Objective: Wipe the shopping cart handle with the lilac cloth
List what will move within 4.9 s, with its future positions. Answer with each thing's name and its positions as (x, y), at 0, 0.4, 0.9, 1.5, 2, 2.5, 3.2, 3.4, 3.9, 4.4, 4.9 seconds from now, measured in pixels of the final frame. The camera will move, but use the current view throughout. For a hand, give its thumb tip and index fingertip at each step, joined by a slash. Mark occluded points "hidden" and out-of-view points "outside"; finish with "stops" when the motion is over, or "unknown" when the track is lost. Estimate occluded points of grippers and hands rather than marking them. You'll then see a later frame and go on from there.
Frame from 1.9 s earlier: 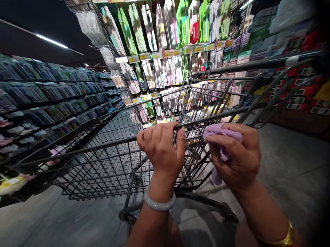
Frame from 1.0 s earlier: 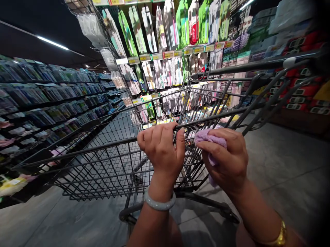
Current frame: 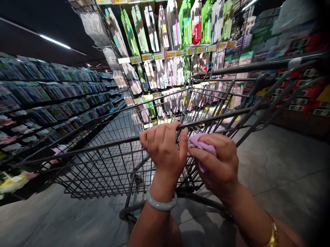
lilac cloth: (201, 147) (220, 138) (214, 139) (209, 142) (221, 148) (221, 147) (217, 147) (246, 143) (243, 148) (247, 145) (252, 142)
dark metal shopping cart: (175, 141) (174, 141) (173, 140) (173, 143) (176, 149) (183, 150) (185, 148) (185, 149) stops
left hand: (185, 131)/(181, 126) (189, 133)/(183, 125) (178, 133)/(183, 120) (161, 127)/(159, 139) (169, 134)/(165, 136) (175, 134)/(173, 139) (192, 140)/(191, 130) (193, 138)/(191, 130) (195, 138)/(193, 130) (196, 139)/(195, 129) (196, 138)/(196, 130)
right hand: (197, 153)/(192, 150) (210, 144)/(208, 138) (205, 145)/(203, 140) (204, 148)/(197, 142) (211, 147)/(209, 141) (209, 147)/(208, 142) (205, 150)/(204, 147) (225, 143)/(235, 138) (224, 148)/(229, 143) (229, 144)/(235, 140) (233, 144)/(240, 139)

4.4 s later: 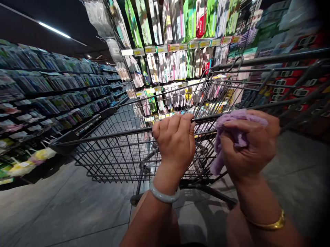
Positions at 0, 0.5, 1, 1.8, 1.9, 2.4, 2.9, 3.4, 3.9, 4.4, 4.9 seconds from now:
lilac cloth: (236, 129) (240, 127) (241, 127) (249, 126) (239, 129) (235, 128) (227, 130) (221, 133) (218, 136) (217, 136) (233, 133)
left hand: (193, 124)/(193, 117) (193, 124)/(194, 117) (191, 122)/(188, 119) (181, 119)/(172, 131) (183, 119)/(174, 130) (186, 120)/(178, 128) stops
right hand: (221, 130)/(226, 125) (225, 129)/(230, 123) (224, 130)/(230, 123) (233, 126)/(239, 121) (223, 130)/(229, 124) (220, 130)/(224, 124) (215, 134)/(217, 128) (210, 138)/(209, 132) (207, 139)/(205, 135) (207, 140)/(205, 135) (221, 133)/(223, 128)

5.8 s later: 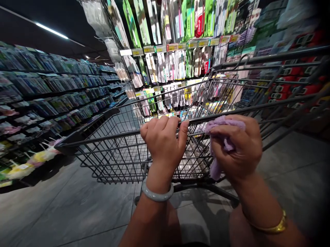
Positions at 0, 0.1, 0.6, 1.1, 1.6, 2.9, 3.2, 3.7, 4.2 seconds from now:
lilac cloth: (224, 132) (219, 133) (219, 133) (229, 131) (235, 130) (270, 123) (258, 125) (238, 130) (254, 125)
right hand: (212, 136)/(213, 131) (209, 138)/(208, 133) (209, 138)/(207, 132) (216, 135)/(218, 129) (219, 132)/(224, 127) (255, 125)/(261, 117) (246, 125)/(250, 120) (221, 134)/(223, 127) (238, 128)/(243, 122)

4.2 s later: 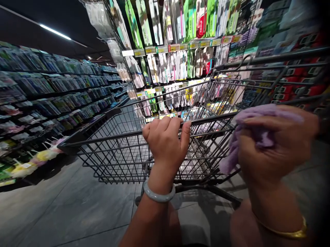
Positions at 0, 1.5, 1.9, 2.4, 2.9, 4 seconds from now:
lilac cloth: (258, 126) (236, 130) (202, 142) (209, 138) (210, 137) (233, 132)
right hand: (241, 130)/(247, 123) (222, 133)/(224, 127) (195, 148)/(191, 145) (201, 143)/(198, 138) (202, 143)/(200, 138) (220, 134)/(223, 129)

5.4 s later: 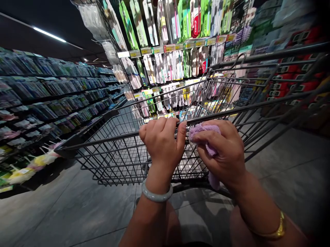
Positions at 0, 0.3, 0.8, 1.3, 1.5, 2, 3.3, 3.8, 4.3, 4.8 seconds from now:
lilac cloth: (205, 137) (204, 137) (203, 138) (192, 149) (206, 143) (211, 135) (203, 118) (216, 119) (215, 121) (236, 119)
dark metal shopping cart: (184, 137) (184, 137) (184, 137) (184, 138) (184, 137) (183, 136) (183, 131) (187, 132) (186, 132) (192, 134)
left hand: (185, 124)/(178, 126) (185, 123)/(178, 125) (185, 124)/(179, 126) (185, 124)/(178, 125) (185, 124)/(179, 125) (185, 124)/(179, 125) (186, 122)/(181, 126) (187, 122)/(183, 125) (191, 121)/(187, 125) (173, 124)/(170, 133)
right hand: (200, 143)/(195, 139) (198, 144)/(195, 139) (197, 145)/(193, 139) (186, 155)/(181, 152) (200, 147)/(196, 143) (203, 140)/(201, 136) (199, 128)/(190, 118) (205, 126)/(199, 115) (207, 124)/(201, 114) (231, 108)/(229, 100)

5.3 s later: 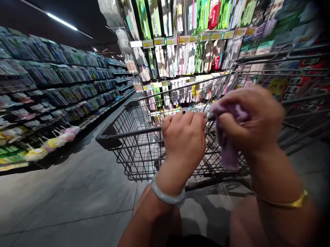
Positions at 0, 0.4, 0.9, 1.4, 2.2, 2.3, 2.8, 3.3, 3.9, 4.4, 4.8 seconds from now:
lilac cloth: (229, 125) (264, 115) (234, 128) (237, 123) (240, 116) (253, 112) (245, 111) (237, 115) (234, 119) (228, 124) (227, 127)
dark metal shopping cart: (206, 128) (208, 129) (210, 134) (219, 124) (246, 117) (245, 116) (237, 116) (232, 114) (234, 112) (232, 111) (231, 110)
left hand: (206, 119)/(203, 121) (187, 114)/(178, 134) (192, 114)/(187, 131) (232, 110)/(220, 118) (230, 110)/(217, 118) (227, 112)/(217, 118) (207, 110)/(195, 120) (198, 110)/(193, 112) (197, 110)/(192, 110) (196, 110)/(191, 108) (193, 109)/(190, 108)
right hand: (220, 112)/(220, 106) (257, 101)/(262, 94) (228, 113)/(227, 107) unknown

